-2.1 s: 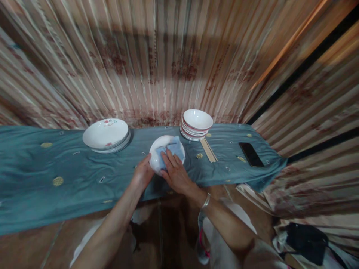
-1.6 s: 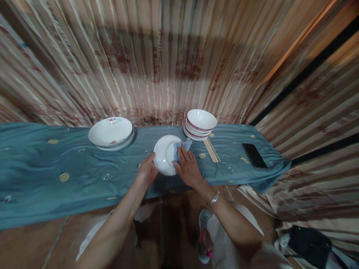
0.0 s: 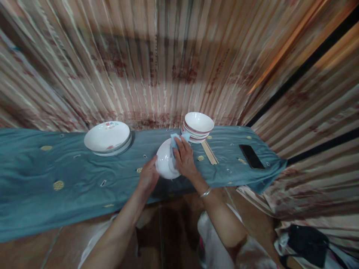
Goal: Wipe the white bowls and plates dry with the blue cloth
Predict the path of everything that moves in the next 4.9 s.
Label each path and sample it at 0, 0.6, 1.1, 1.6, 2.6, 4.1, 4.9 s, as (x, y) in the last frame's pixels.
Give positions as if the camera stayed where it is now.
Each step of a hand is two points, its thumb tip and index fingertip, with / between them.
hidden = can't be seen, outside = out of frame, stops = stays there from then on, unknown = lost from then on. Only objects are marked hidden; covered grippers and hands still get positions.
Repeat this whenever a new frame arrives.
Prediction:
blue cloth: (177, 143) (183, 155) (179, 161) (164, 155) (169, 147) (182, 158) (178, 150)
left hand: (159, 153)/(163, 148) (153, 154)/(155, 151) (153, 152)/(156, 146) (153, 154)/(156, 151) (173, 167)/(169, 155) (165, 166)/(162, 156) (167, 168)/(164, 156)
right hand: (176, 149)/(175, 138) (180, 161)/(180, 151) (175, 177)/(173, 161) (164, 175)/(154, 163) (170, 160)/(160, 152) (177, 172)/(174, 160) (172, 160)/(171, 149)

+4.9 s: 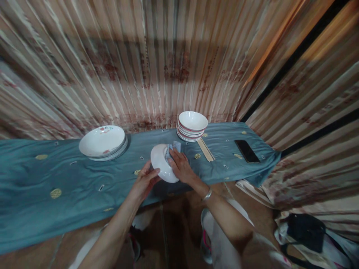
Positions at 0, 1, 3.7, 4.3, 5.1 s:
blue cloth: (173, 150) (175, 159) (212, 177) (221, 174) (179, 185)
white floral plate: (165, 163) (165, 161) (190, 161) (196, 160) (199, 162)
left hand: (162, 169)/(159, 157) (161, 166)/(158, 156) (185, 172)/(176, 156) (194, 179)/(186, 162) (158, 164)/(147, 153)
right hand: (168, 161)/(166, 149) (171, 173)/(166, 163) (206, 159)/(209, 167) (215, 157)/(217, 163) (176, 175)/(171, 176)

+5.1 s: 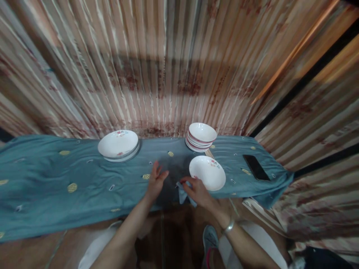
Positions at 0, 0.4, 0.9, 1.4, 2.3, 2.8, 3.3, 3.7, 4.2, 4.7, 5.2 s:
blue cloth: (186, 194) (153, 171) (141, 158) (142, 159) (168, 186) (193, 176) (168, 176) (172, 174) (160, 166) (154, 183) (173, 182)
white floral plate: (118, 143) (118, 143) (117, 143) (118, 144) (153, 162) (166, 177) stops
left hand: (167, 170)/(157, 158) (125, 158)/(110, 152) (121, 156)/(111, 152) (120, 156)/(107, 151) (141, 173)/(140, 170) (152, 184)/(152, 178) (155, 185)/(154, 178) (152, 181)/(152, 174) (153, 180)/(155, 173) (151, 182)/(155, 174) (153, 181)/(152, 170)
right hand: (183, 183)/(179, 184) (149, 159)/(147, 161) (131, 145)/(137, 147) (133, 148)/(137, 147) (168, 170)/(174, 178) (182, 171)/(187, 178) (174, 173)/(171, 165) (173, 178)/(169, 174) (164, 169)/(161, 163) (156, 189)/(153, 193) (179, 184)/(177, 187)

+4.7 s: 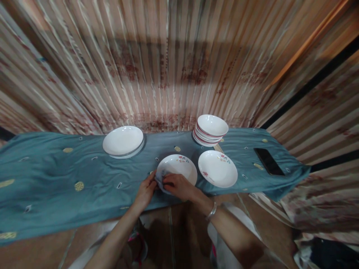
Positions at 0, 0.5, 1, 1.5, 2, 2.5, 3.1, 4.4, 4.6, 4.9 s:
blue cloth: (162, 180) (181, 179) (183, 160) (169, 160) (166, 166) (175, 183) (182, 166) (161, 179) (165, 185) (176, 188)
right hand: (164, 186)/(161, 190) (188, 181)/(185, 183) (186, 163)/(182, 165) (170, 168)/(166, 158) (164, 183)/(158, 177) (183, 188)/(177, 189) (186, 172)/(180, 171) (166, 188)/(161, 192) (173, 193)/(167, 199) (185, 195)/(178, 201)

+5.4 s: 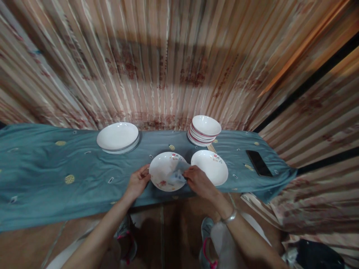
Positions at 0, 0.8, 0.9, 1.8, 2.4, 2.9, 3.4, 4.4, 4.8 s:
blue cloth: (178, 176) (168, 157) (166, 156) (154, 178) (172, 174) (166, 159) (157, 172) (177, 168) (170, 158)
left hand: (157, 174)/(154, 166) (156, 174)/(156, 167) (156, 174)/(156, 166) (151, 175)/(152, 167) (154, 174)/(153, 167) (154, 174)/(154, 166) (151, 169)/(153, 166) (155, 172)/(154, 167) (155, 172)/(155, 167)
right hand: (190, 179)/(183, 182) (173, 158)/(169, 159) (171, 159)/(167, 158) (161, 183)/(158, 187) (179, 176)/(177, 176) (171, 165)/(166, 163) (162, 179)/(154, 178) (184, 171)/(181, 175) (176, 161)/(172, 159)

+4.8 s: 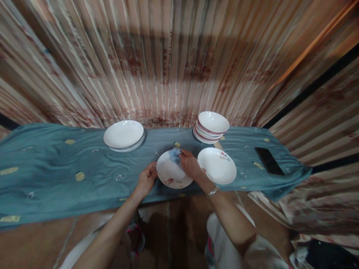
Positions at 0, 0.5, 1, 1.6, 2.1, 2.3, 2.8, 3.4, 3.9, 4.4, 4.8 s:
blue cloth: (176, 156) (162, 159) (164, 180) (182, 179) (199, 164) (199, 163) (187, 160) (167, 150) (180, 143) (173, 143) (181, 144)
white floral plate: (176, 169) (176, 168) (176, 168) (179, 169) (177, 168) (177, 168) (175, 158) (175, 159) (174, 159) (173, 159) (167, 157)
left hand: (161, 170)/(161, 165) (158, 172)/(160, 164) (156, 168)/(158, 165) (166, 173)/(168, 163) (182, 189)/(188, 186) (183, 187)/(188, 185) (174, 163)/(173, 164) (169, 161)/(166, 160) (166, 160)/(166, 161) (167, 156)/(167, 156) (152, 152)/(156, 153)
right hand: (182, 159)/(177, 157) (166, 167)/(161, 158) (172, 188)/(165, 185) (195, 182)/(186, 183) (204, 167)/(201, 156) (206, 164)/(204, 159) (197, 157)/(193, 150) (168, 163)/(161, 149) (182, 148)/(179, 135) (174, 153)/(170, 139) (181, 146)/(180, 138)

